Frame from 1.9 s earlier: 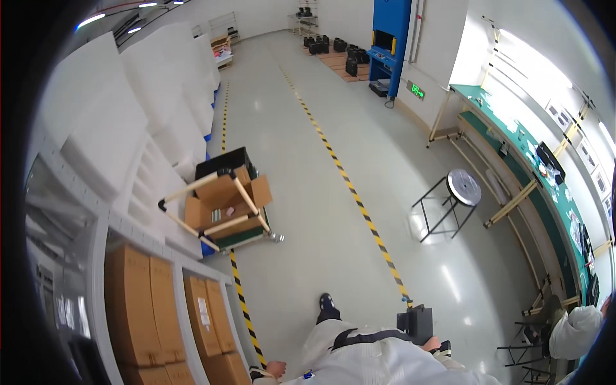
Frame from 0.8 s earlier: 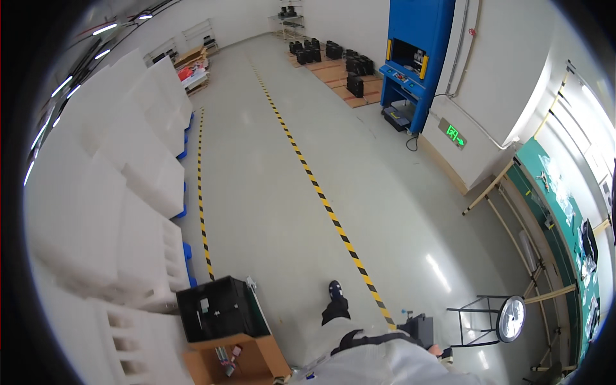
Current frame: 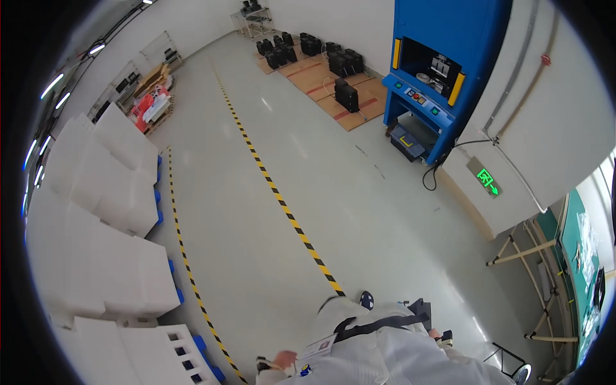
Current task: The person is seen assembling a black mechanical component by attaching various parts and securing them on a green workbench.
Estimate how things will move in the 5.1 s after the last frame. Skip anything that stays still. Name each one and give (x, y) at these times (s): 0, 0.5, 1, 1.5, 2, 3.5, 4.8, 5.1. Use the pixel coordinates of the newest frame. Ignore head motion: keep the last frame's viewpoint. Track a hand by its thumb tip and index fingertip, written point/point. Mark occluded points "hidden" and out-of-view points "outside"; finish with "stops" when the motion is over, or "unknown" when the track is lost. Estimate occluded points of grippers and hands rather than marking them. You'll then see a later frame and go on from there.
black metal housing with blue knob: (420, 314) (395, 231) (373, 186) (360, 125) (360, 80) (355, 103) (357, 98) (357, 98)
left hand: (296, 358)/(294, 359) (246, 255)/(247, 259) (246, 165)/(247, 169) (254, 156)/(253, 158) (279, 83)/(280, 86) (285, 93)/(283, 97) (267, 79)/(267, 82) (275, 74)/(274, 77)
right hand: (417, 333)/(424, 333) (396, 253)/(413, 252) (369, 197)/(383, 202) (358, 132)/(373, 133) (360, 80)/(373, 81) (360, 107)/(366, 103) (309, 77)/(312, 80) (314, 77)/(316, 79)

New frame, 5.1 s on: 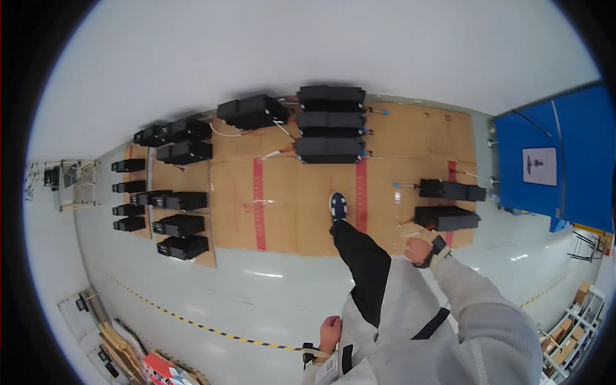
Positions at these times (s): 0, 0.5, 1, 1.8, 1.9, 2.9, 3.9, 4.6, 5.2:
black metal housing with blue knob: (252, 112) (252, 112) (252, 112) (269, 109) (269, 108) (229, 157) (340, 279) (472, 308) (494, 313)
left hand: (338, 319)/(338, 318) (273, 275)/(274, 275) (233, 169)/(231, 153) (255, 120)/(253, 101) (254, 118)/(252, 101) (215, 171)/(208, 156) (317, 285)/(311, 259) (459, 309)/(467, 292) (485, 321)/(485, 309)
right hand: (405, 253)/(407, 249) (361, 208)/(364, 204) (386, 253)/(389, 252) (252, 331)/(253, 333) (248, 326)/(249, 328) (254, 340)/(254, 343) (354, 378)/(352, 376) outside outside

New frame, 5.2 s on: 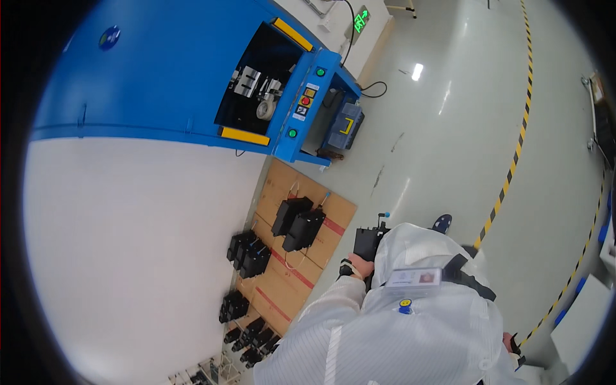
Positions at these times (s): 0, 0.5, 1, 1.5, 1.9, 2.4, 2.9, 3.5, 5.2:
black metal housing with blue knob: (369, 247) (412, 171) (455, 86) (459, 24) (466, 5) outside outside outside hidden
left hand: (370, 261)/(353, 256) (420, 189)/(394, 191) (467, 96)/(449, 100) (469, 30)/(454, 31) (472, 10)/(467, 12) outside outside unknown
right hand: (503, 334)/(500, 335) (564, 215)/(563, 219) (575, 87)/(576, 90) (575, 72)/(576, 73) unknown

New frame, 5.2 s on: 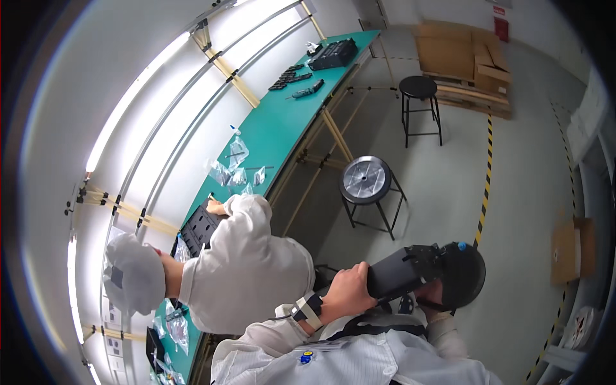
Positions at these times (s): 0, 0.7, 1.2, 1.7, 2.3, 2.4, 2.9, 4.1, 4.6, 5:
black metal housing with blue knob: (406, 271) (408, 149) (351, 74) (285, 84) (262, 100) (254, 105) (248, 104) (283, 106) (294, 112) (299, 108)
left hand: (372, 298)/(363, 271) (379, 176)/(367, 158) (336, 104)/(320, 96) (276, 111)/(265, 106) (261, 123)/(250, 122) (255, 126)/(245, 125) (250, 117)/(233, 119) (296, 121)/(278, 128) (318, 152)/(312, 155) (311, 153)/(311, 156)
right hand: (428, 272)/(422, 261) (433, 143)/(431, 138) (383, 48)/(377, 48) (311, 51)/(308, 52) (276, 60)/(275, 64) (267, 64)/(265, 69) (268, 74)/(258, 83) (284, 67)/(276, 76) (286, 79)/(281, 72) (288, 71)/(283, 68)

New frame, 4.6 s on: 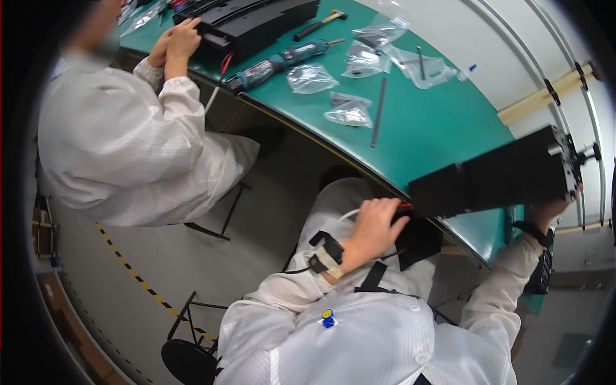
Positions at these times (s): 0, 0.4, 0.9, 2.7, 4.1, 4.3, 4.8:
black metal housing with blue knob: (496, 179) (502, 190) (506, 174) (473, 186) (495, 158) (499, 162) (509, 166)
left hand: (404, 216)/(400, 203) (404, 206)/(396, 206) (413, 181)/(411, 183) (391, 240)/(399, 235) (429, 162)/(426, 124) (433, 165)/(433, 122) (439, 176)/(438, 137)
right hand: (554, 175)/(565, 167) (559, 177)/(565, 168) (571, 174)/(570, 166) (534, 232)/(531, 220) (510, 213)/(510, 202) (511, 213)/(510, 202) (512, 219)/(509, 210)

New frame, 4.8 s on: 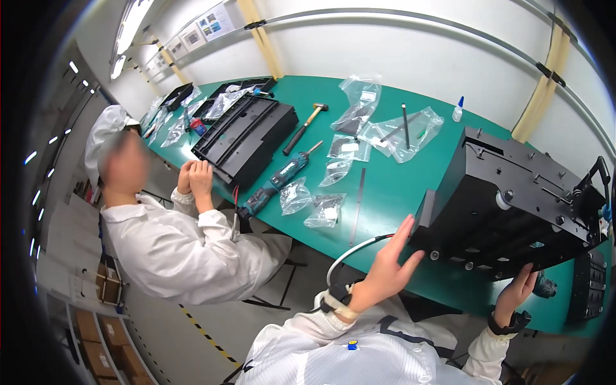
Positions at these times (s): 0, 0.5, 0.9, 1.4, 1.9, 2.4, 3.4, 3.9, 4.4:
black metal housing with blue knob: (510, 212) (470, 207) (456, 202) (461, 198) (473, 196) (477, 197) (543, 236) stops
long narrow black bracket: (576, 233) (576, 233) (563, 222) (558, 235) (554, 239) (585, 255) (512, 307) (486, 281) (466, 284)
left hand: (421, 254)/(411, 218) (392, 259)/(391, 232) (398, 256)/(390, 229) (397, 258)/(392, 230) (396, 260)/(393, 229) (398, 259)/(397, 230) (477, 314)/(495, 298) (434, 264)/(421, 219) (389, 264)/(372, 229)
right hand: (530, 264)/(529, 253) (565, 265)/(564, 265) (562, 243)/(566, 242) (553, 258)/(559, 257) (551, 254)/(556, 256) (579, 270)/(582, 269) (514, 316)/(526, 296) (501, 304)/(533, 276) (498, 316)/(515, 312)

